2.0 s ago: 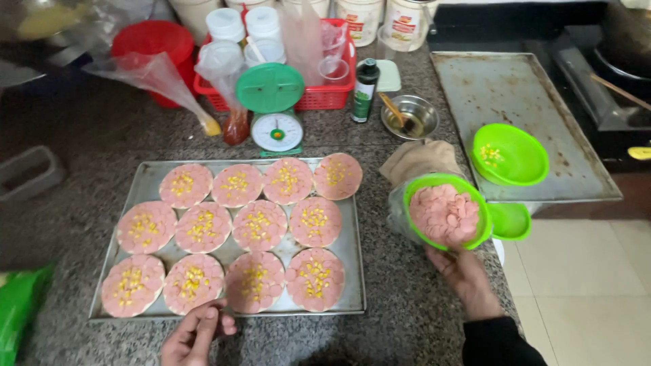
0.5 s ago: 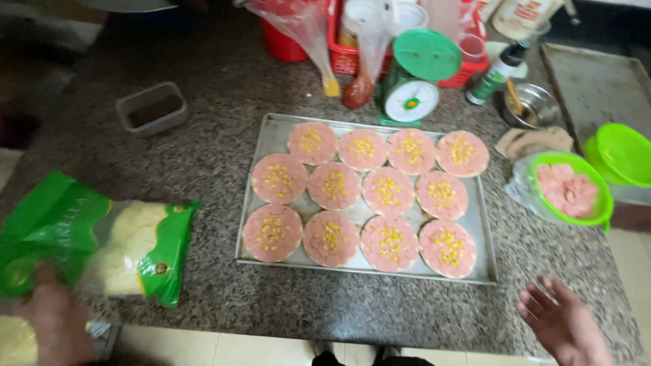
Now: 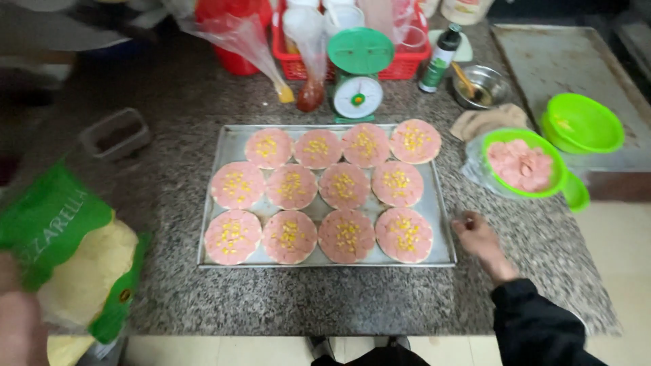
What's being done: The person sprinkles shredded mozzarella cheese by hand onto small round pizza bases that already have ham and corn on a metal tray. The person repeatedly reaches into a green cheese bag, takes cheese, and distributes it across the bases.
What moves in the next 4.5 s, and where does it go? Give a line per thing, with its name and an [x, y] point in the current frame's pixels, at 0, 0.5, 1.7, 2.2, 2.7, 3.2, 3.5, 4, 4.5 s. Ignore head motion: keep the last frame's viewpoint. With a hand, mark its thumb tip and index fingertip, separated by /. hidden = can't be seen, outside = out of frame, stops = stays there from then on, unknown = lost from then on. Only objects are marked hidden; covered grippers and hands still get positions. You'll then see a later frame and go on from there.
green mozzarella bag: [80, 287] [101, 326] [638, 275] [610, 272] [607, 264] [610, 267] [614, 266] [609, 265] [616, 267]
metal tray of small pizzas: [328, 194] [344, 200] [312, 196] stops
right hand: [454, 220]/[463, 212] [450, 227]/[448, 222] outside [537, 254]/[535, 243] [532, 249]/[531, 242] [530, 243]/[529, 244] [528, 243]/[528, 245] [528, 246]/[525, 247] [537, 254]/[535, 259]

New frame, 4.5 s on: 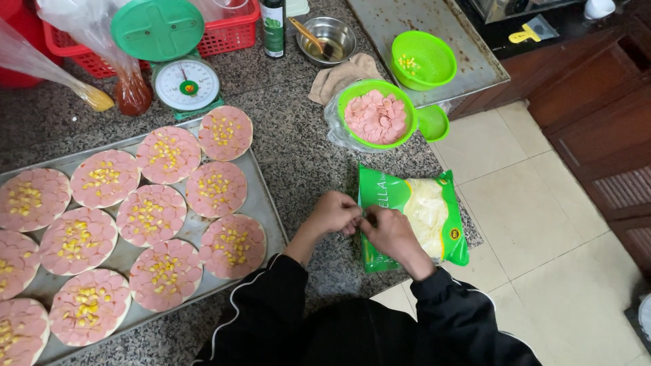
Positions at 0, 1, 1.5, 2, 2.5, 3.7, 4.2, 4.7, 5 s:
green mozzarella bag: [412, 219] [408, 219] [401, 215] [406, 221] [398, 226] [392, 226] [397, 229] [391, 225] [395, 219]
left hand: [359, 212]/[360, 214] [353, 219]/[344, 233] [347, 222]/[336, 233] [358, 220]/[350, 223] [359, 216]/[359, 214] [378, 223]/[380, 207] [394, 222]/[393, 216] [350, 224]/[346, 227] [360, 227]/[345, 211]
right hand: [360, 221]/[364, 222] [385, 217]/[390, 225] [423, 214]/[422, 223] [449, 185]/[461, 188] [430, 180]/[436, 182] [422, 190]/[418, 195] [451, 227]/[424, 211] [428, 169]/[439, 168] [348, 212]/[352, 181]

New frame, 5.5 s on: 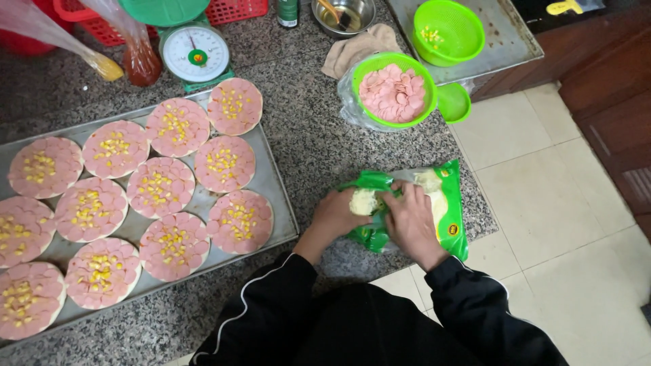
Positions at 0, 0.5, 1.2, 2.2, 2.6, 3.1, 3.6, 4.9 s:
green mozzarella bag: [409, 209] [414, 209] [404, 210] [396, 206] [393, 206] [404, 211] stops
pinch of shredded mozzarella: [363, 201] [354, 202] [353, 204] [369, 203] [366, 194] [291, 195] outside outside
left hand: [376, 219]/[360, 193] [360, 217]/[356, 195] [346, 196]/[348, 193] [357, 189]/[361, 184] [351, 187]/[351, 181] [295, 188]/[296, 179] [59, 181]/[66, 172] [33, 163]/[39, 152]
right hand: [391, 215]/[381, 199] [364, 219]/[370, 195] [350, 221]/[360, 198] [347, 224]/[364, 197] [348, 223]/[364, 200] [331, 193]/[326, 178] [64, 159]/[72, 171] [53, 157]/[57, 152]

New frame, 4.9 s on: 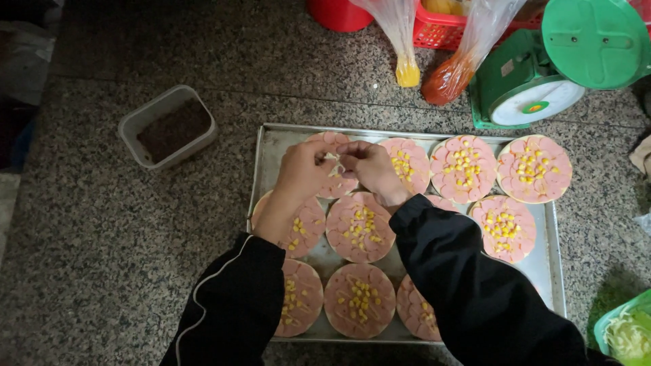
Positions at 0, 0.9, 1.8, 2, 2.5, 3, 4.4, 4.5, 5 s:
left hand: [333, 164]/[338, 152] [323, 149]/[324, 145] [325, 176]/[332, 172] [316, 155]/[326, 151] [321, 145]/[327, 141] [342, 178]/[346, 172] [390, 165]/[399, 158] [396, 171]/[405, 164] [594, 305]/[603, 302]
right hand: [339, 158]/[337, 150] [340, 157]/[339, 150] [356, 141]/[356, 135] [358, 140]/[358, 135] [365, 142]/[364, 137] [349, 171]/[348, 164] [459, 169]/[446, 161] [483, 183]/[472, 176] outside

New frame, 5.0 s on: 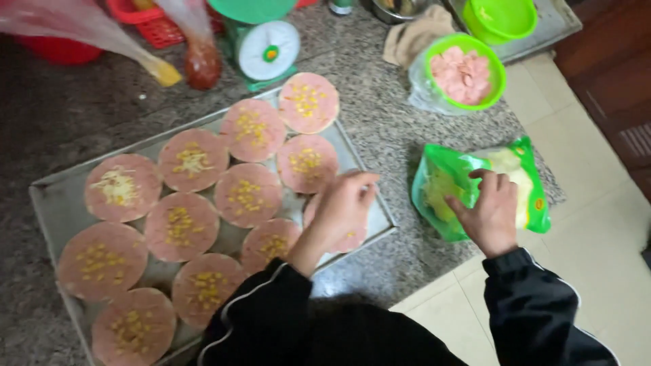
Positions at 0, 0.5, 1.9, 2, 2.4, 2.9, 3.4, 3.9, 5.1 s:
pinch of shredded mozzarella: hidden hidden [449, 187] [449, 187] [420, 171] [225, 159] [203, 156] [201, 157] [213, 146]
left hand: [372, 185]/[380, 179] [447, 202]/[447, 183] [452, 176]/[459, 177] [451, 179]/[456, 177] [415, 167]/[417, 158] [219, 154]/[219, 143] [185, 149]/[187, 145] [174, 161]/[184, 149] [201, 146]/[203, 141]
right hand: [449, 200]/[473, 176] [474, 202]/[461, 184] [450, 199]/[455, 194] [452, 198]/[453, 190] [450, 179]/[440, 171] [223, 155]/[225, 155] [211, 147]/[212, 141] [206, 151]/[208, 148] [210, 151]/[214, 149]

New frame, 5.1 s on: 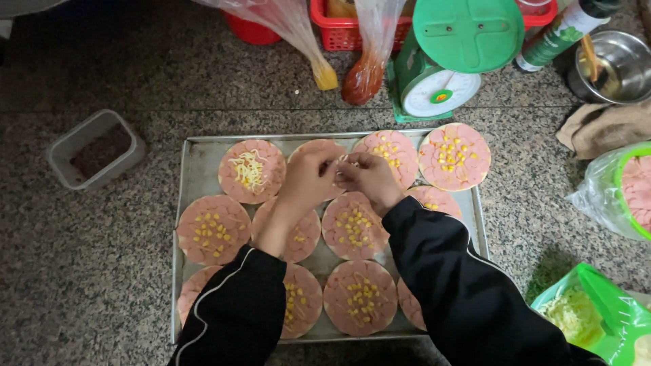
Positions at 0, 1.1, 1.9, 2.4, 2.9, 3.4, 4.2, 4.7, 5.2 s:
green mozzarella bag: [598, 317] [598, 317] [598, 317] [598, 317] [598, 317] [598, 317] [642, 348] [632, 341] [629, 338]
pinch of shredded mozzarella: [344, 163] [383, 161] [389, 164] [384, 161] stops
left hand: [340, 165]/[344, 160] [370, 159]/[374, 156] [377, 156]/[383, 158] [370, 140]/[370, 149] [371, 135]/[364, 134] [378, 151]/[368, 153] [558, 327]/[578, 309] [553, 331]/[546, 324] [567, 329]/[562, 324]
right hand: [337, 165]/[340, 163] [393, 153]/[389, 145] [413, 148]/[401, 141] [474, 189]/[465, 186] [482, 202]/[473, 200] [483, 209]/[474, 207] [616, 349]/[636, 323] [563, 348]/[582, 320] [557, 338]/[577, 321]

